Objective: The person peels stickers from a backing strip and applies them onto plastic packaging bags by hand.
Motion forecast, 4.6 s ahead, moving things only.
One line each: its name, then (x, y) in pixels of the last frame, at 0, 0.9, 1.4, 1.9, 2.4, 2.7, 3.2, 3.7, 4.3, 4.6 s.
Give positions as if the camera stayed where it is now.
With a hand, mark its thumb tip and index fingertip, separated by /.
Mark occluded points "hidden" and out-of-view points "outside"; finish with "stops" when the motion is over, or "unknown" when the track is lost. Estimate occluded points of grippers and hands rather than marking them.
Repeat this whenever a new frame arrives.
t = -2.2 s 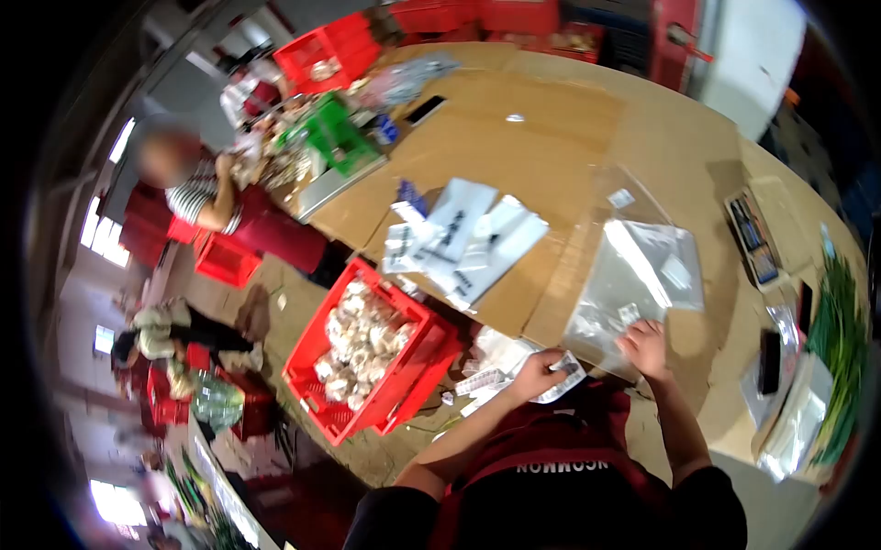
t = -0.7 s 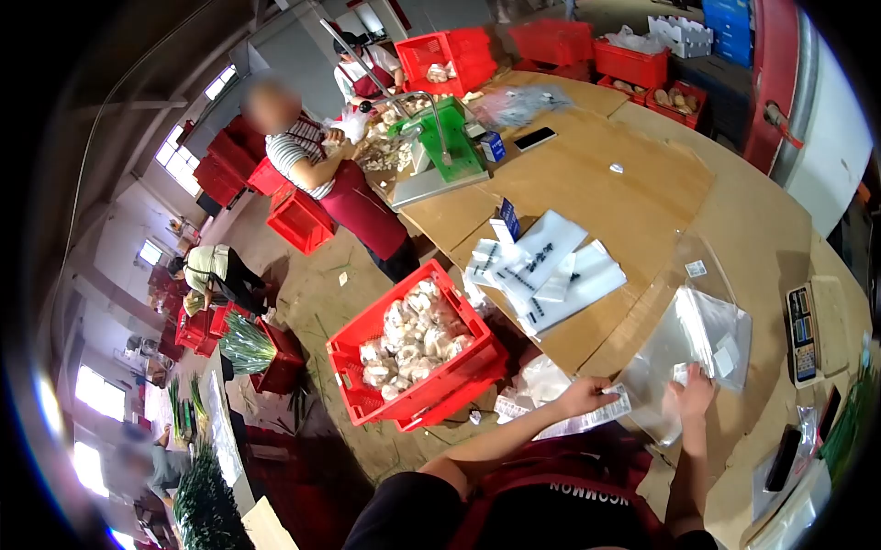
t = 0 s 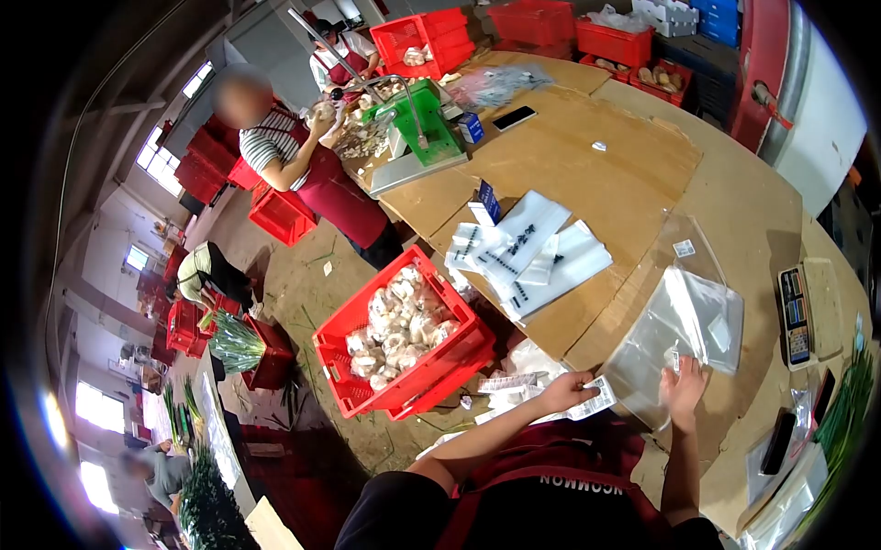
white sticker backing strip: (591, 400) (584, 412) (579, 414) (578, 417) (581, 422) (579, 419) (583, 414) (594, 417) (600, 412) (600, 407)
clear plastic bag: (658, 349) (659, 349) (659, 349) (659, 345) (659, 344) (659, 345) (709, 318) stops
left hand: (599, 392)/(592, 393) (594, 403)/(584, 405) (596, 405)/(589, 404) (590, 408)/(585, 404) (595, 412)/(588, 409) (590, 408)/(586, 406) (594, 404)/(587, 407) (616, 400)/(614, 395) (601, 400)/(605, 397) (607, 391)/(602, 385)
right hand: (670, 371)/(683, 360) (674, 374)/(687, 357) (685, 356)/(692, 346) (683, 380)/(672, 364) (659, 395)/(668, 365) (663, 403)/(671, 374) (743, 370)/(746, 356) (616, 412)/(620, 414) (611, 404)/(613, 402) (612, 401)/(616, 399)

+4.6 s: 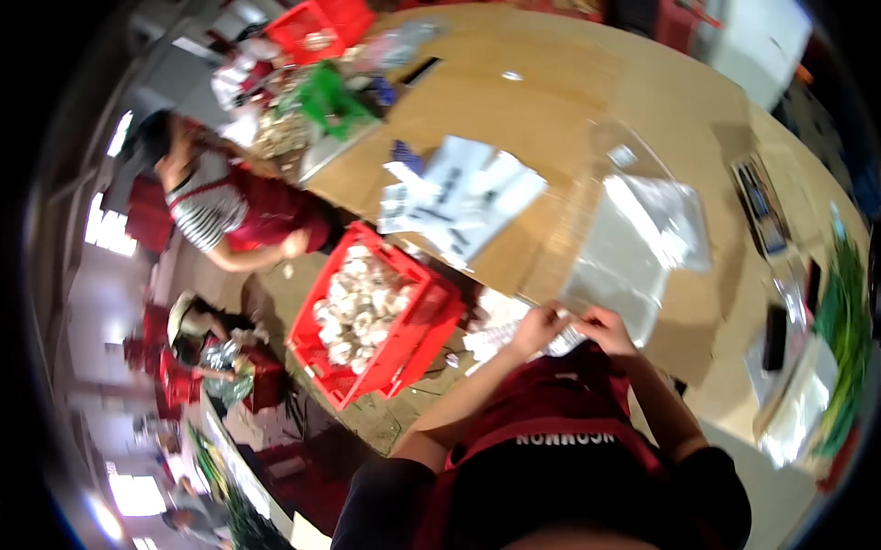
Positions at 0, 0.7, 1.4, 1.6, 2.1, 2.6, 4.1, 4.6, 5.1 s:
clear plastic bag: (619, 261) (619, 261) (617, 270) (617, 269) (672, 225) (672, 225) (672, 225) hidden hidden
clear plastic bag: hidden hidden hidden hidden (630, 267) (630, 267) (617, 268) (656, 234) (673, 224)
left hand: (569, 319)/(563, 313) (561, 310)/(552, 308) (557, 326)/(564, 317) (560, 321)/(568, 316) (552, 321)/(544, 327) (571, 317)/(570, 316) (558, 313)/(560, 313) (569, 321)/(569, 317) (575, 318)/(570, 315)
right hand: (577, 327)/(581, 325) (566, 313)/(573, 317) (629, 294)/(634, 294) (623, 303)/(629, 297) (756, 233)/(752, 235) (585, 313)/(584, 313) (623, 291)/(625, 289) (663, 268)/(664, 263) (609, 305)/(612, 303)

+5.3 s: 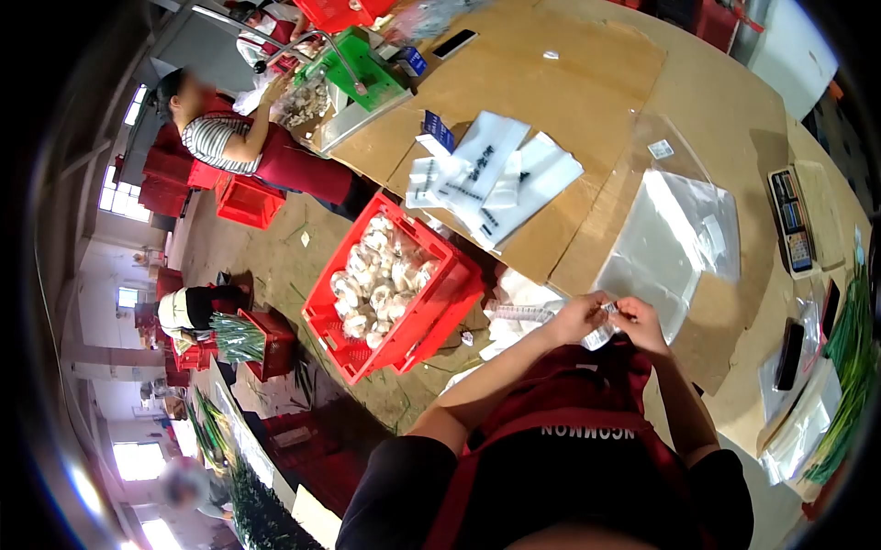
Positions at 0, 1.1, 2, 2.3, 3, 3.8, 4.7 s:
white sticker backing strip: (599, 331) (592, 330) (581, 322) (589, 328) (609, 310) (583, 330) (600, 321)
clear plastic bag: (648, 258) (656, 268) (708, 225) (708, 225) (708, 225) hidden hidden
clear plastic bag: hidden hidden (659, 259) (659, 259) (659, 259) (697, 225) (714, 227)
left hand: (606, 315)/(608, 309) (598, 319)/(597, 320) (594, 305)/(594, 299) (603, 306)/(612, 297) (612, 300)/(600, 302) (597, 306)/(583, 311) (609, 303)/(599, 305)
right hand: (612, 318)/(614, 312) (660, 295)/(662, 295) (618, 308)/(620, 299) (611, 309)/(616, 304) (633, 288)/(635, 287) (755, 268)/(757, 257) (643, 281)/(651, 278)

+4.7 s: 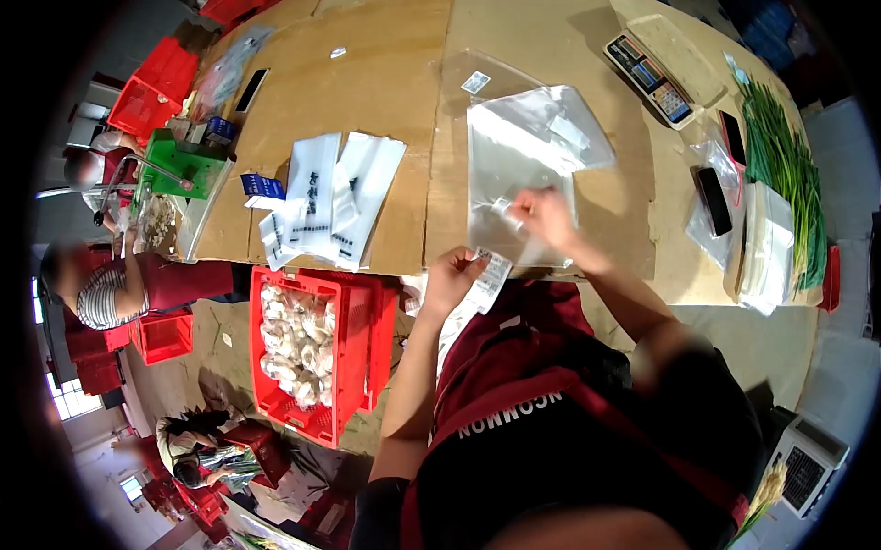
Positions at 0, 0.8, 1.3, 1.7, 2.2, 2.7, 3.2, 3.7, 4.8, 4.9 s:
white sticker backing strip: (486, 282) (479, 282) (482, 283) (480, 288) (480, 298) (480, 297) (469, 305) (466, 307) (486, 286) (483, 264)
clear plastic bag: (519, 192) (552, 128) (560, 128) (560, 128) (560, 128) (560, 128) hidden hidden hidden hidden
clear plastic bag: hidden (520, 199) (519, 195) (519, 195) (520, 195) (521, 195) (516, 188) (514, 187) (537, 133) (537, 133)
left hand: (485, 261)/(477, 267) (479, 269)/(477, 267) (483, 262)/(478, 269) (475, 269)/(473, 279) (476, 284)/(480, 285) (476, 285)/(479, 287) (472, 285)/(469, 287) (470, 285)/(466, 287) (487, 269)/(482, 264) (481, 260)/(472, 261)
right hand: (511, 219)/(518, 212) (574, 168)/(578, 158) (522, 211)/(529, 194) (528, 220)/(533, 218) (535, 231)/(539, 222) (536, 225)/(538, 225) (563, 205)/(555, 194) (562, 195)/(559, 179) (495, 269)/(500, 260) (503, 228)/(508, 222)

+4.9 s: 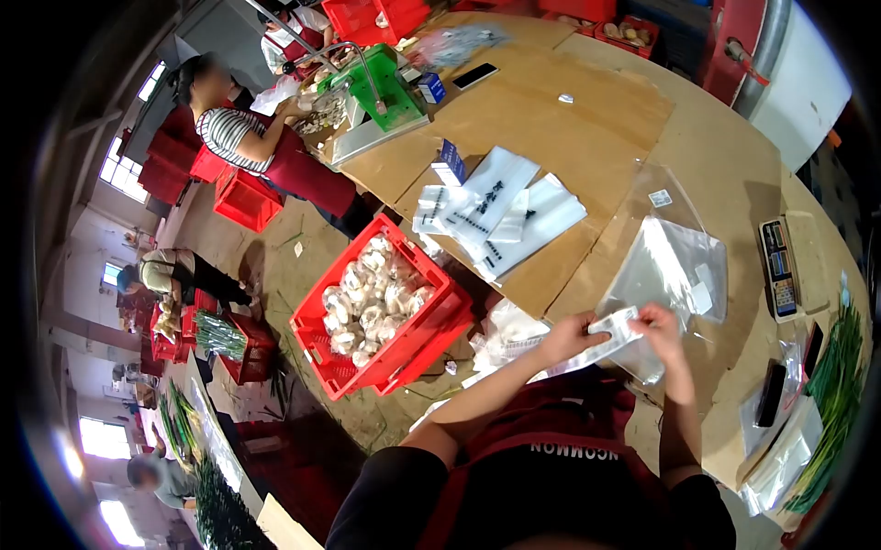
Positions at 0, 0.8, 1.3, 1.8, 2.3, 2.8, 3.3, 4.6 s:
white sticker backing strip: (602, 341) (571, 352) (589, 364) (574, 359) (576, 358) (589, 353) (585, 364) (584, 361)
clear plastic bag: (643, 291) (665, 293) (696, 268) (696, 268) hidden hidden hidden hidden
clear plastic bag: hidden hidden (647, 296) (646, 293) (706, 269) (706, 272) (706, 272) hidden
left hand: (606, 337)/(597, 333) (579, 344)/(585, 339) (601, 357)/(605, 349) (581, 350)/(588, 338) (586, 347)/(588, 344) (603, 340)/(592, 342) (586, 355)/(590, 354) (591, 352)/(590, 353)
right hand: (631, 323)/(637, 321) (689, 311)/(694, 299) (608, 351)/(611, 350) (644, 330)/(649, 323) (713, 303)/(717, 300) (631, 329)/(637, 325) (653, 320)/(655, 322) (693, 310)/(696, 304)

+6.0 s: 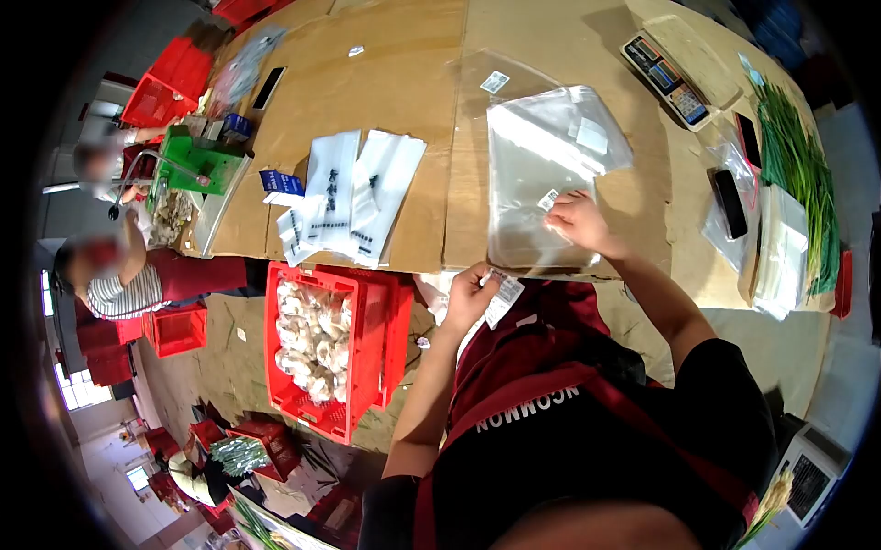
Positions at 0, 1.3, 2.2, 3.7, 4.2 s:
white sticker backing strip: (501, 298) (506, 291) (488, 331) (498, 393) (467, 350)
clear plastic bag: (541, 195) (575, 130) stops
left hand: (498, 274)/(498, 279) (504, 269)/(506, 263) (494, 337)/(495, 331) outside (446, 366)/(430, 337)
right hand: (552, 223)/(556, 220) (515, 264)/(517, 260) (509, 322)/(490, 289) (503, 364)/(503, 356) (498, 348)/(503, 335)

